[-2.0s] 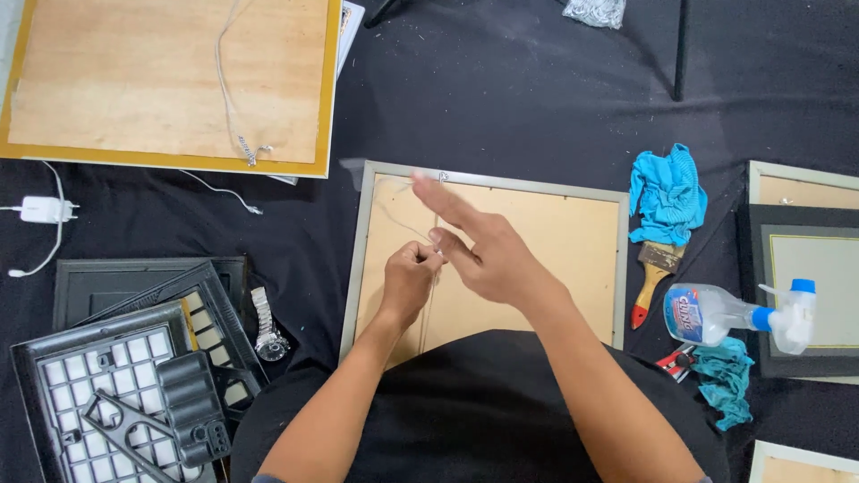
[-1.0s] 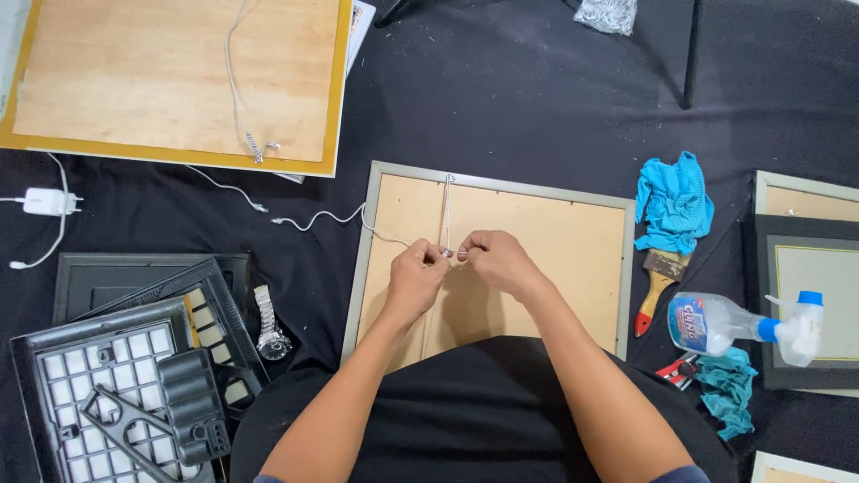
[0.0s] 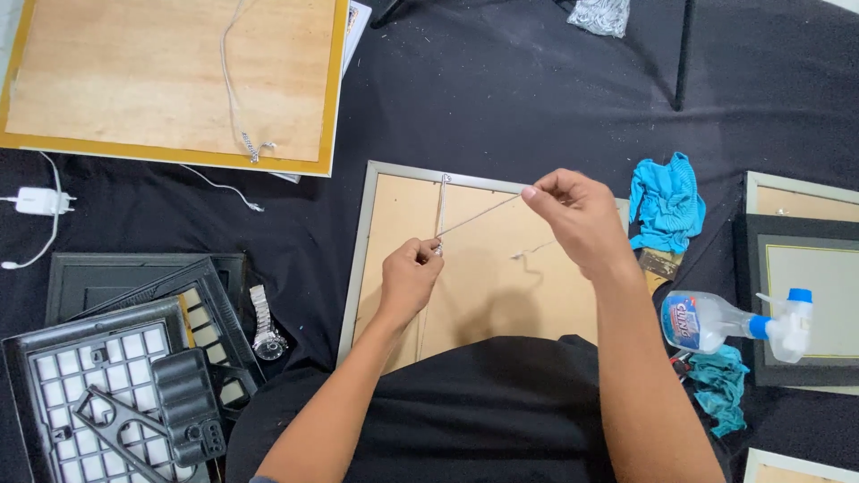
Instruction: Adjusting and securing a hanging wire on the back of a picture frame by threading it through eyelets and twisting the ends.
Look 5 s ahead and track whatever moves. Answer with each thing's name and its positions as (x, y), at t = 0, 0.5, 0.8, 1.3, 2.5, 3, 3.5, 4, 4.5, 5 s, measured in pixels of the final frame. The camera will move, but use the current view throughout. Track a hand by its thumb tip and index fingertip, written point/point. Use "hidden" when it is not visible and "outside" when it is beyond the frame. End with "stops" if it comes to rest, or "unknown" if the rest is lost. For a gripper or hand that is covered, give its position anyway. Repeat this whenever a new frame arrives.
right hand: (527, 194)/(527, 201) (469, 226)/(467, 162) (446, 266)/(448, 258) (456, 246)/(453, 251) (463, 226)/(454, 215) (525, 198)/(512, 183) (566, 211)/(567, 210) (461, 256)/(451, 237) (454, 248)/(449, 247) (453, 245)/(447, 249)

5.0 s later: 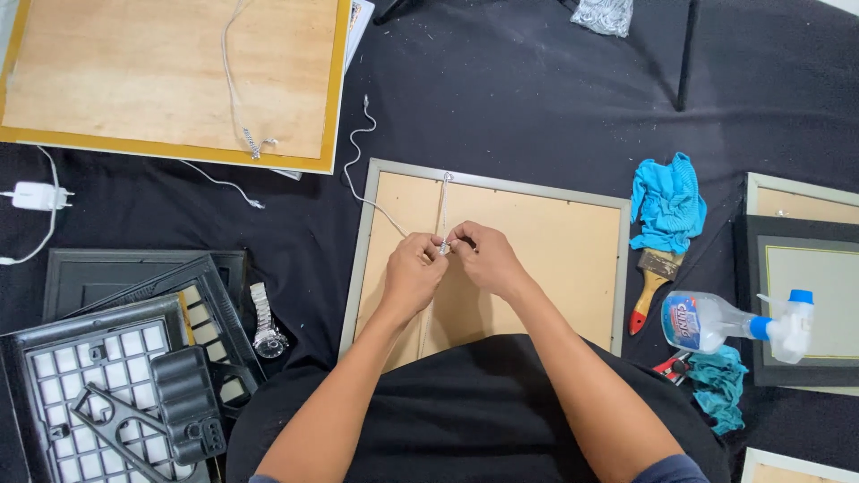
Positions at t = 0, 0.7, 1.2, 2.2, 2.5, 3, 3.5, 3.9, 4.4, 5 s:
white hanging wire: (443, 247) (443, 249) (445, 243) (442, 237) (442, 240) (439, 246) (442, 246) (445, 238) (453, 234) (444, 229)
right hand: (457, 244)/(450, 248) (457, 247)/(452, 252) (476, 224)/(470, 233) (513, 208)/(514, 203) (558, 213)/(557, 209) (464, 253)/(457, 237) (456, 243)/(451, 246) (508, 193)/(502, 198) (509, 183)/(505, 188) (547, 171)/(542, 181)

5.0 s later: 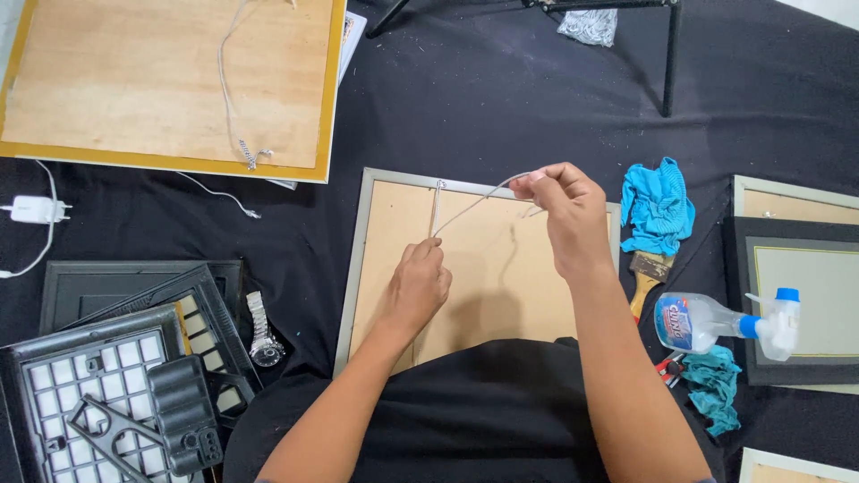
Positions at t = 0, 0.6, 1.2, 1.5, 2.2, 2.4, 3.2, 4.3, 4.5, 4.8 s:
right hand: (535, 175)/(530, 185) (541, 167)/(531, 174) (513, 179)/(510, 190) (541, 184)/(544, 187) (458, 236)/(458, 210) (448, 255)/(448, 251) (450, 250)/(447, 243) (451, 246)/(445, 251) (455, 248)/(451, 258) (457, 223)/(452, 232)

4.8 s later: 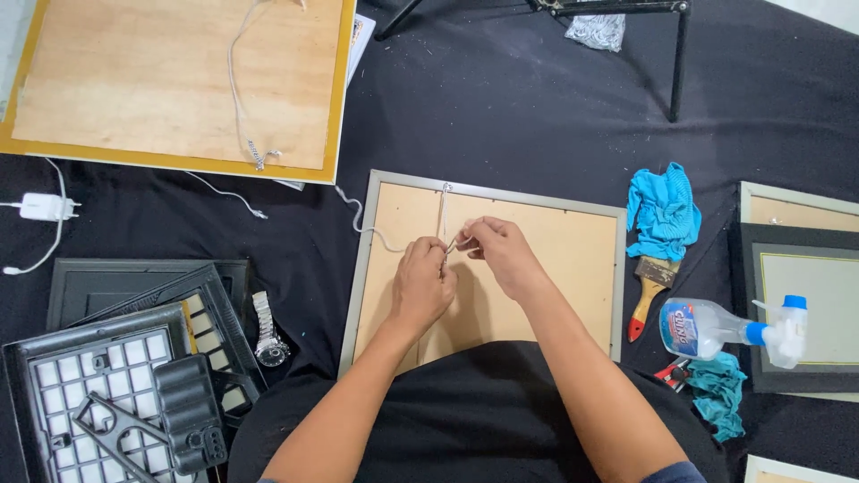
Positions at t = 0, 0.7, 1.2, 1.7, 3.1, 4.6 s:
white hanging wire: (448, 250) (443, 235) (445, 231) (446, 243) stops
right hand: (465, 225)/(459, 235) (470, 211)/(468, 226) (453, 224)/(454, 240) (515, 202)/(517, 208) (454, 245)/(446, 250) (472, 229)/(465, 167)

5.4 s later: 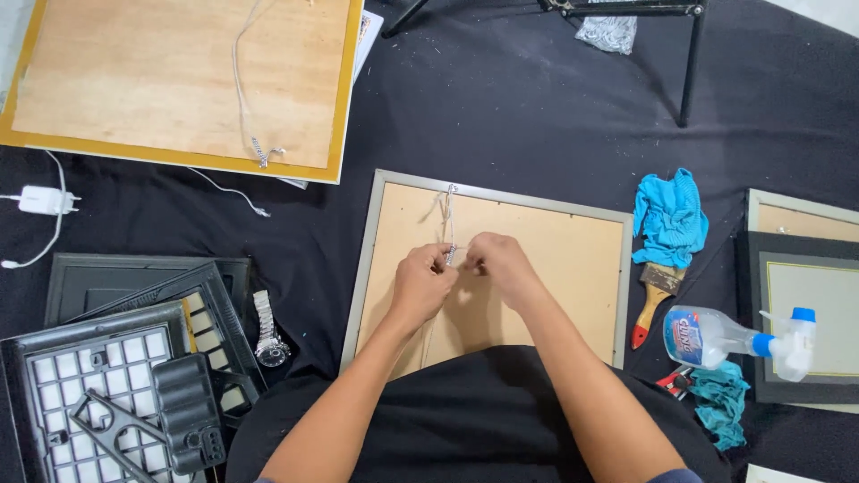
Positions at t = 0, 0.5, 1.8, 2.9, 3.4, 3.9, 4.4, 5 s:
white hanging wire: (450, 255) (454, 247) (452, 251) (449, 253) (449, 237) (455, 231) (455, 238) (454, 243)
right hand: (470, 251)/(467, 261) (520, 201)/(521, 202) (460, 261)/(457, 242) (465, 247)/(462, 257) (460, 230)/(454, 236) (495, 212)/(492, 229) (498, 214)/(509, 227) (483, 240)/(481, 214)

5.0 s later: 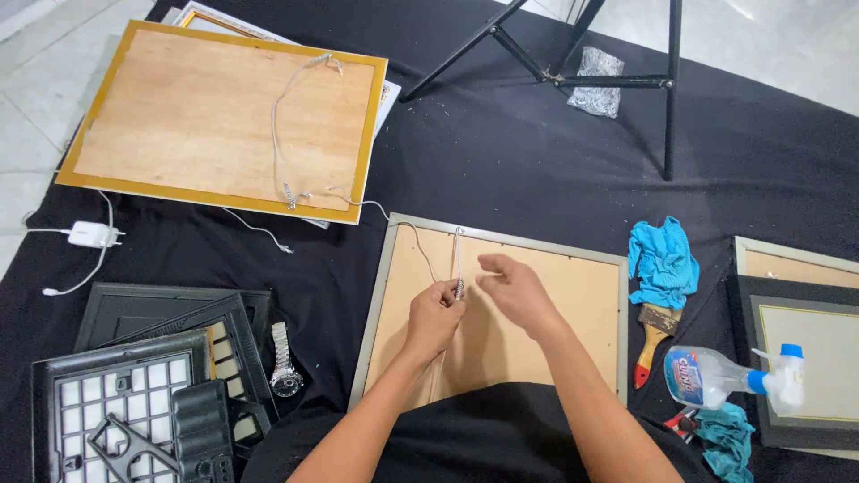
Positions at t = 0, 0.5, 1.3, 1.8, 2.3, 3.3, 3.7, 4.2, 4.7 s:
right hand: (484, 282)/(482, 259) (465, 294)/(461, 294) (469, 269)/(463, 274) (474, 268)/(468, 271) (456, 272)/(454, 277) (464, 280)/(461, 284) (458, 285)/(455, 292) (459, 294)/(458, 299) (462, 304)/(456, 291)

